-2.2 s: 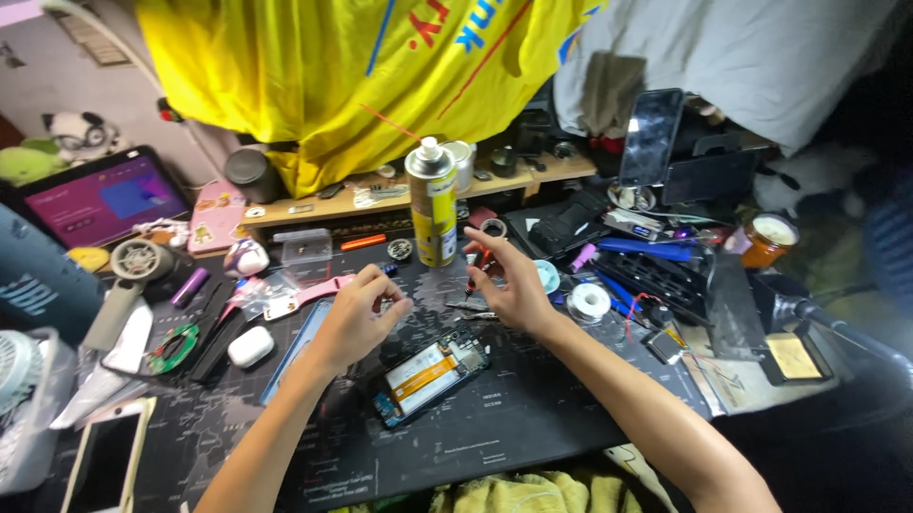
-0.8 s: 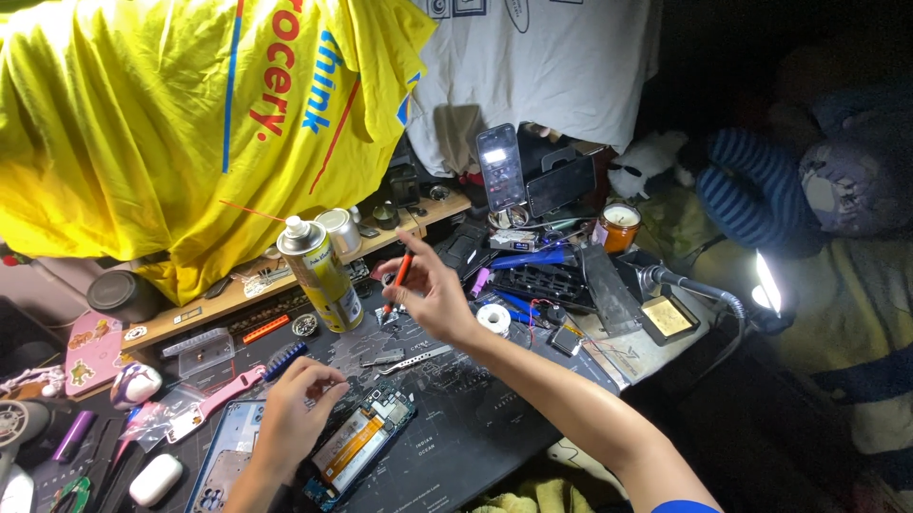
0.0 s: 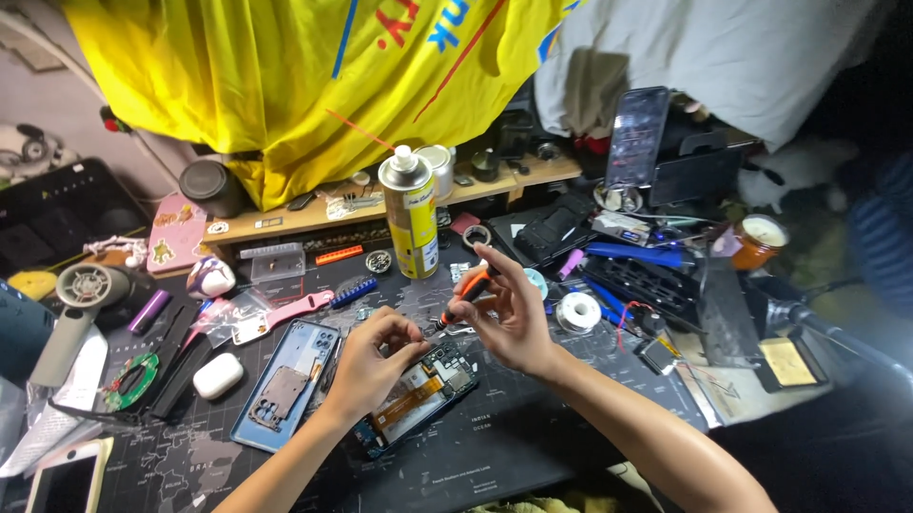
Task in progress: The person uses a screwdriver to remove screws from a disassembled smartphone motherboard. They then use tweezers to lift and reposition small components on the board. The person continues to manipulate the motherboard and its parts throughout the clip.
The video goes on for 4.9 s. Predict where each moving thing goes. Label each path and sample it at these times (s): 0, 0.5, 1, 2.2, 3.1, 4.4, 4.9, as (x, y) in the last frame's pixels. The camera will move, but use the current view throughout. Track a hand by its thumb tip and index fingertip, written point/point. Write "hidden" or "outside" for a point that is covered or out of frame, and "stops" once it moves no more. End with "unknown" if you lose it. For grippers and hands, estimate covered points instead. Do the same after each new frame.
orange and black screwdriver: (465, 292) (475, 283) stops
left hand: (434, 346)/(423, 343) (443, 341)/(432, 337) stops
right hand: (453, 307)/(479, 238) (466, 276)/(486, 246) (465, 278)/(486, 245) (468, 278)/(490, 244) (465, 283)/(489, 245) stops

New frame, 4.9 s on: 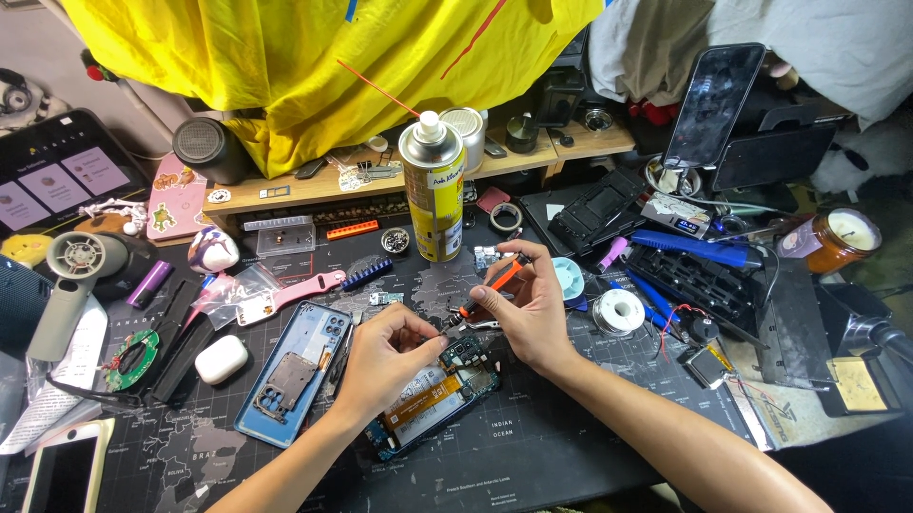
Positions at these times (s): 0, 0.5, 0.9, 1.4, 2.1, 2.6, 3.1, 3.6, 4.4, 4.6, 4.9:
right hand: (473, 289)/(503, 245) (474, 289)/(503, 246) (472, 289)/(501, 246) (471, 290)/(501, 247) (473, 287)/(501, 247) (475, 288)/(502, 245) (475, 288)/(501, 244) (478, 286)/(503, 239) (472, 295)/(498, 244) (469, 308)/(497, 251) (469, 309)/(497, 248)

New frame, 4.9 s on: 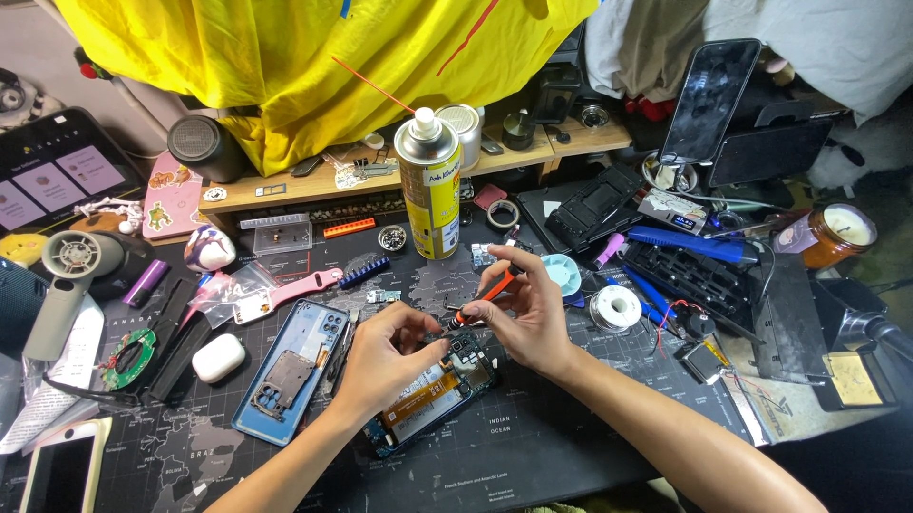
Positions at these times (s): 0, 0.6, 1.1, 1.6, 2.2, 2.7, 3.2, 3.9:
orange and black screwdriver: (489, 294) (486, 285) (470, 307) (463, 313) (449, 319) (444, 319) (439, 332) (435, 336)
left hand: (448, 349)/(438, 333) (430, 336)/(440, 332) (439, 373)/(434, 366) (445, 396)/(438, 378) (447, 403)/(451, 378) (433, 400)/(433, 376) (413, 361)/(396, 355) (418, 380)/(418, 358)
right hand: (466, 306)/(494, 245) (466, 298)/(489, 232) (451, 325)/(452, 275) (448, 327)/(443, 283) (442, 331)/(430, 293) (452, 325)/(423, 292) (445, 339)/(419, 312) (447, 342)/(416, 307)

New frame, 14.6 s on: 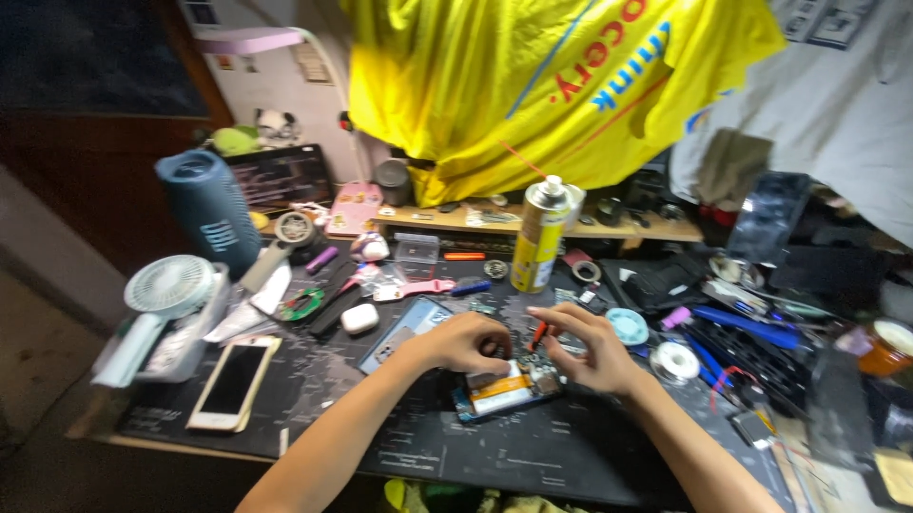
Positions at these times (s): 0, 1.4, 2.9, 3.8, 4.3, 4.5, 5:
left hand: (513, 371)/(506, 357) (508, 383)/(507, 366) (510, 387)/(507, 373) (513, 377)/(512, 371) (512, 384)/(509, 372) (512, 389)/(509, 379) (511, 389)/(511, 371)
right hand: (546, 342)/(530, 312) (537, 353)/(526, 320) (540, 357)/(525, 321) (540, 350)/(527, 318) (547, 356)/(527, 323) (543, 363)/(527, 326) (542, 355)/(525, 319)

